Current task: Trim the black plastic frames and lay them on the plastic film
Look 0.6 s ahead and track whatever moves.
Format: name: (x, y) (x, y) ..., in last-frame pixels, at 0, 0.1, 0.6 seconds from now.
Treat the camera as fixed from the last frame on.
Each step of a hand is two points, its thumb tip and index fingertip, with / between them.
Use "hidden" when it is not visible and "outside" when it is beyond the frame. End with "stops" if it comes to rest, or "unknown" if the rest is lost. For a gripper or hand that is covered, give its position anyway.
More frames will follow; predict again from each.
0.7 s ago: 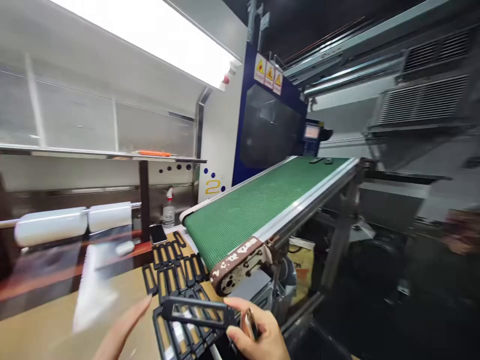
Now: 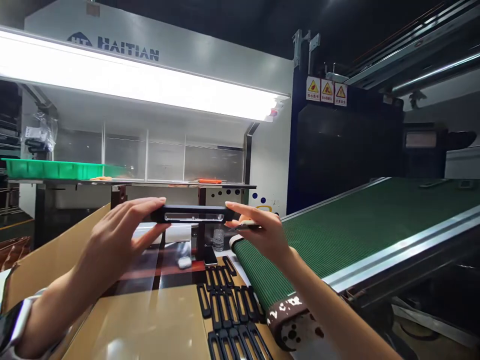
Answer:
black plastic frame: (193, 214) (193, 196) (193, 180)
white utility knife: (249, 227) (252, 210) (253, 193)
left hand: (164, 224)/(161, 203) (162, 206)/(159, 183) (165, 186)/(157, 166)
right hand: (229, 225)/(227, 204) (231, 209)/(229, 186) (231, 193)/(231, 168)

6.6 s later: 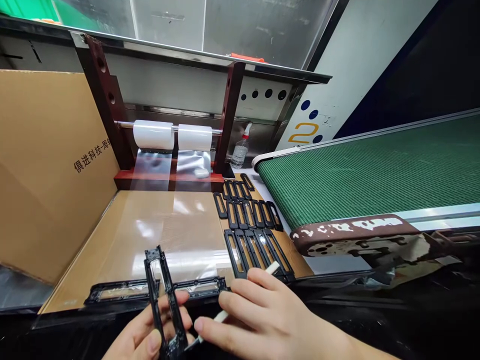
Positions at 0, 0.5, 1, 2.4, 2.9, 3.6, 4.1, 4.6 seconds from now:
black plastic frame: hidden hidden hidden (200, 328) (208, 273) (156, 256) (137, 261) (130, 264)
white utility knife: (231, 308) (230, 311) (254, 312) (264, 334) (248, 288) (192, 259) (170, 262) (164, 263)
right hand: (222, 331)/(201, 318) (228, 321)/(204, 316) (228, 312)/(222, 275) (234, 329)/(225, 303) (232, 283)/(226, 261) (181, 265)/(173, 245) (163, 270)/(153, 248) (159, 269)/(151, 251)

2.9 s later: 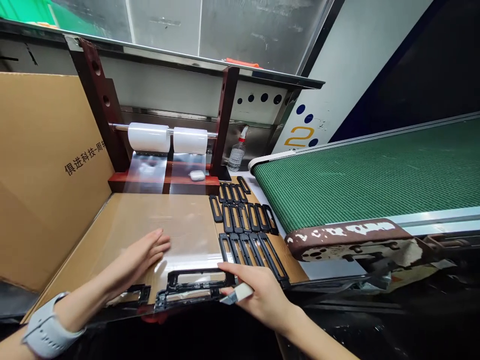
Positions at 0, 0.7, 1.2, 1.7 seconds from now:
black plastic frame: (199, 279) (147, 261) (127, 266) (120, 269)
white utility knife: (240, 294) (184, 264) (162, 267) (156, 268)
left hand: (161, 227)/(164, 230) (99, 229)/(101, 227) (115, 240)/(115, 250) (114, 240)/(113, 252)
right hand: (224, 289)/(218, 267) (173, 270)/(164, 250) (155, 275)/(145, 253) (150, 275)/(142, 255)

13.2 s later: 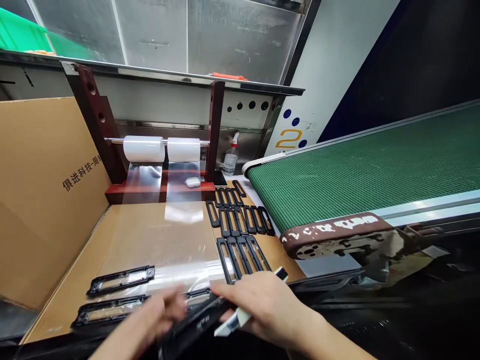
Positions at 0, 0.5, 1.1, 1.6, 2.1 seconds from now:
black plastic frame: (193, 328) (189, 279) (185, 277) (184, 270) (184, 269)
white utility knife: (244, 312) (216, 279) (211, 276) (256, 274) (293, 298)
right hand: (224, 312)/(211, 285) (209, 288)/(201, 264) (202, 284)/(196, 263) (242, 269)/(235, 250) (276, 288)/(272, 272)

